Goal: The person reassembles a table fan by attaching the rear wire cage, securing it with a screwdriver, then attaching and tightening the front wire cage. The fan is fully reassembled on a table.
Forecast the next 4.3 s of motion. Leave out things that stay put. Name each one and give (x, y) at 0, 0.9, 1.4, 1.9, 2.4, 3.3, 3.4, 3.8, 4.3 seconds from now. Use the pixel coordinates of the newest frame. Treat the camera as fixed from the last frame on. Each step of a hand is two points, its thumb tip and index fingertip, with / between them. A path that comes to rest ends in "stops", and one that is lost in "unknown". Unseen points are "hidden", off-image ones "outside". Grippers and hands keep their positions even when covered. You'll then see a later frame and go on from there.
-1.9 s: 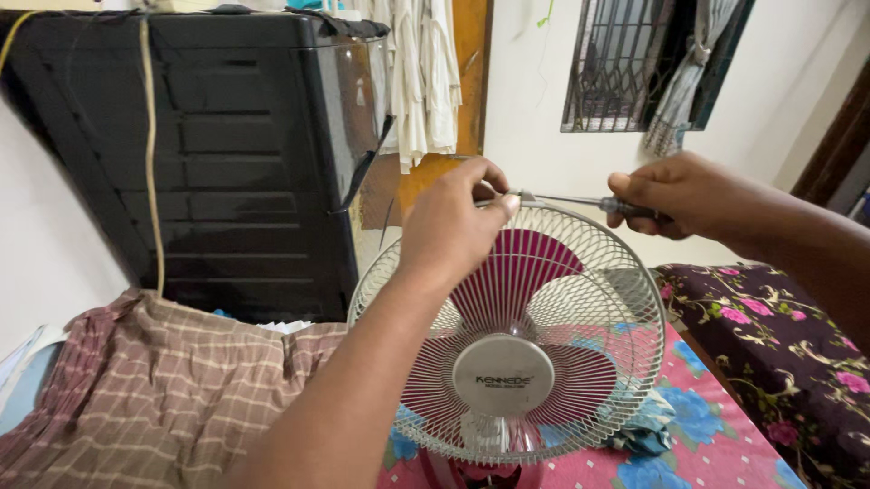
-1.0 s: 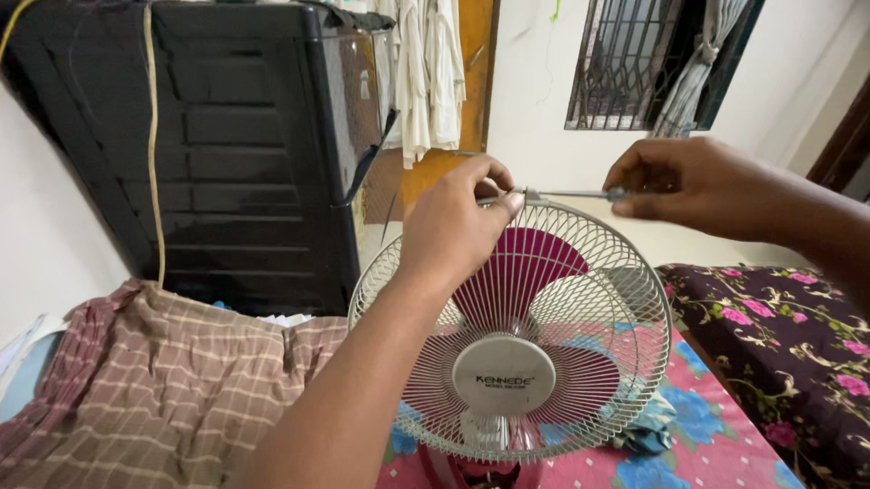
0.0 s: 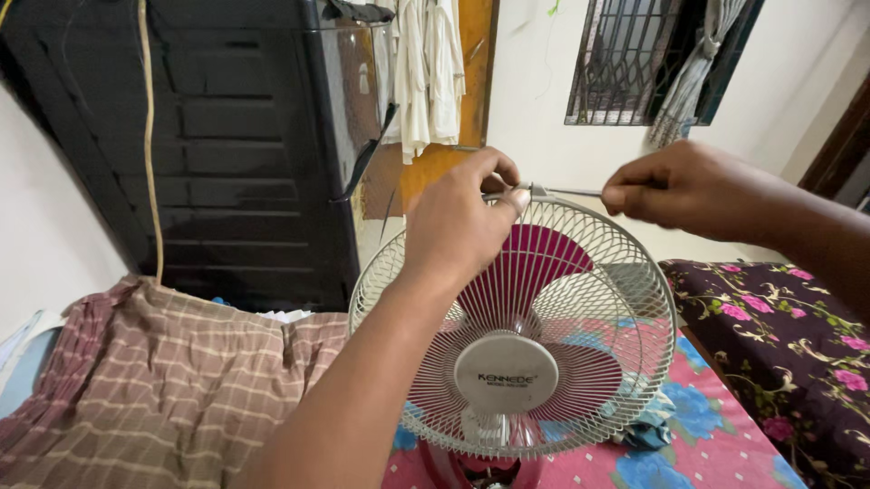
screwdriver: (598, 194) (593, 192) (591, 196) (638, 456) outside outside stops
left hand: (523, 195)/(512, 186) (526, 199)/(515, 191) (527, 199)/(515, 191) (506, 232)/(492, 176) (430, 293)/(386, 240) (392, 281)/(390, 279) (392, 280)/(393, 278) (391, 281)/(387, 282) (394, 284)/(386, 286)
right hand: (605, 200)/(616, 215) (610, 203)/(609, 200) (597, 210)/(608, 211) (629, 333)/(636, 339) outside (651, 326)/(635, 337) (647, 322)/(633, 336) (654, 328)/(632, 339) (657, 333)/(634, 339)

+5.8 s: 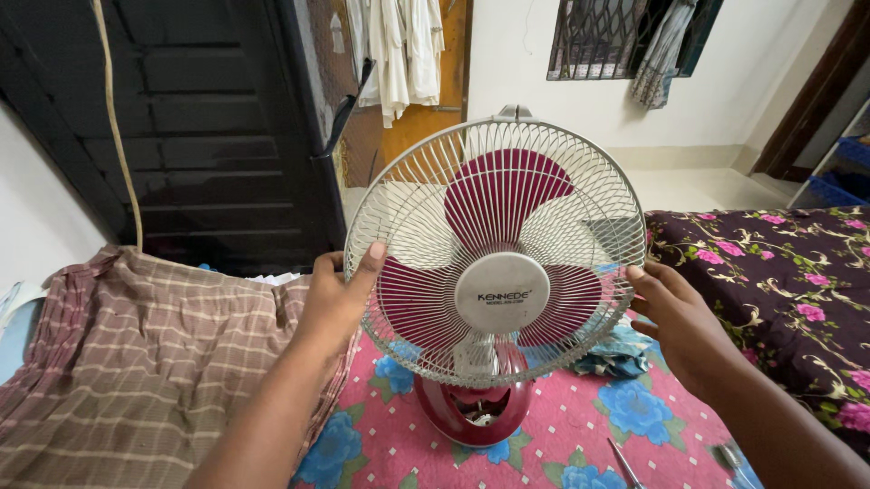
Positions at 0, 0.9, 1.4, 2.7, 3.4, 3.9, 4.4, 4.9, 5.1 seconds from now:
maroon and white table fan: (498, 293) (487, 300) (494, 293) (478, 282) (473, 275) (462, 268) stops
left hand: (378, 252)/(350, 259) (428, 250)/(435, 260) (512, 297)/(461, 193) (349, 227)/(351, 238) (341, 227)/(337, 246) (331, 212)/(340, 240) (328, 213)/(336, 236) (331, 206)/(351, 220) (332, 238)/(344, 252)
right hand: (639, 268)/(624, 267) (548, 387)/(522, 411) (597, 275)/(611, 239) (507, 333)/(522, 290) (509, 312)/(520, 268) (493, 274)/(496, 243) (491, 276)/(496, 248) (477, 279)/(492, 248) (510, 270)/(508, 253)

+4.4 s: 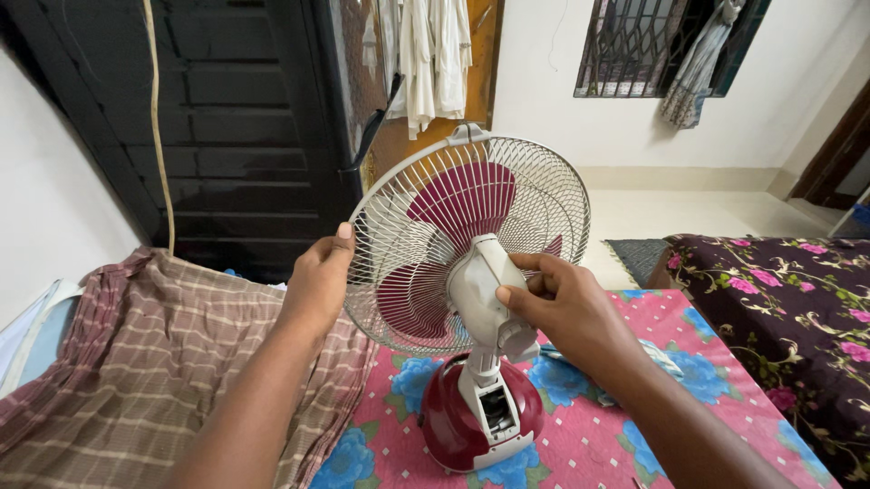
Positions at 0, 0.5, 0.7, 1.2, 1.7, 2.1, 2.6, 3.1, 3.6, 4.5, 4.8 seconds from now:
maroon and white table fan: (476, 283) (480, 284) (480, 284) (481, 287) (485, 288) (499, 293) (525, 310) (528, 307) (499, 310) (522, 310) (537, 314)
left hand: (346, 225)/(353, 247) (349, 218)/(367, 232) (349, 249)/(359, 263) (465, 415)/(448, 382) (496, 445)/(453, 365) (447, 442)/(451, 373) (430, 399)/(426, 363) (472, 329)/(445, 330) (437, 303)/(431, 300) (478, 377)/(447, 336) (482, 386)/(465, 342)
right hand: (504, 293)/(510, 265) (490, 295)/(506, 265) (524, 288)/(522, 271) (531, 391)/(538, 354) (520, 392)/(512, 394) (502, 439)/(519, 399) (519, 447)/(527, 428) (572, 266)/(550, 273) (603, 271)/(578, 287) (577, 274)/(557, 282) (597, 282)/(574, 295)

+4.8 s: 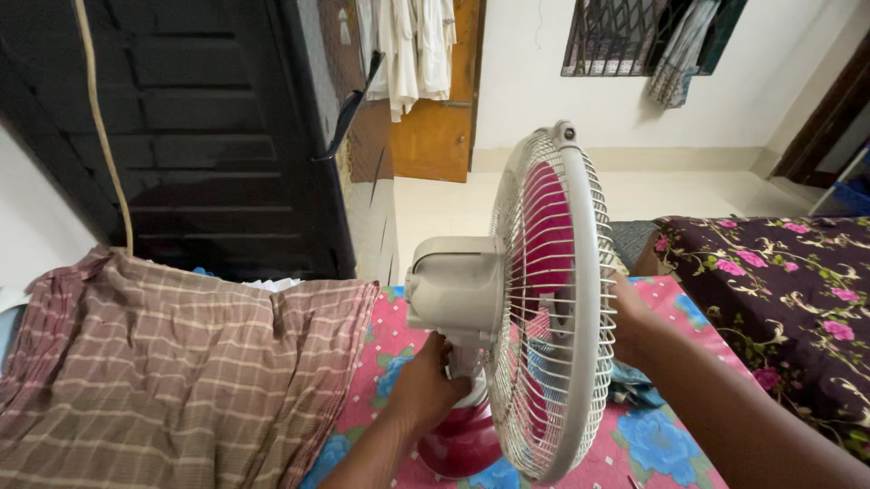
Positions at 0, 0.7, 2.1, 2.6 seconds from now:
maroon and white table fan: (527, 304) (514, 306) (479, 311) (482, 311)
left hand: (470, 383)/(452, 335) (475, 368)/(457, 344) (298, 291)/(352, 305) (301, 233)/(346, 257)
right hand: (591, 270)/(566, 284) (609, 265)/(573, 270) (638, 238)/(604, 247) (660, 274)/(638, 284)

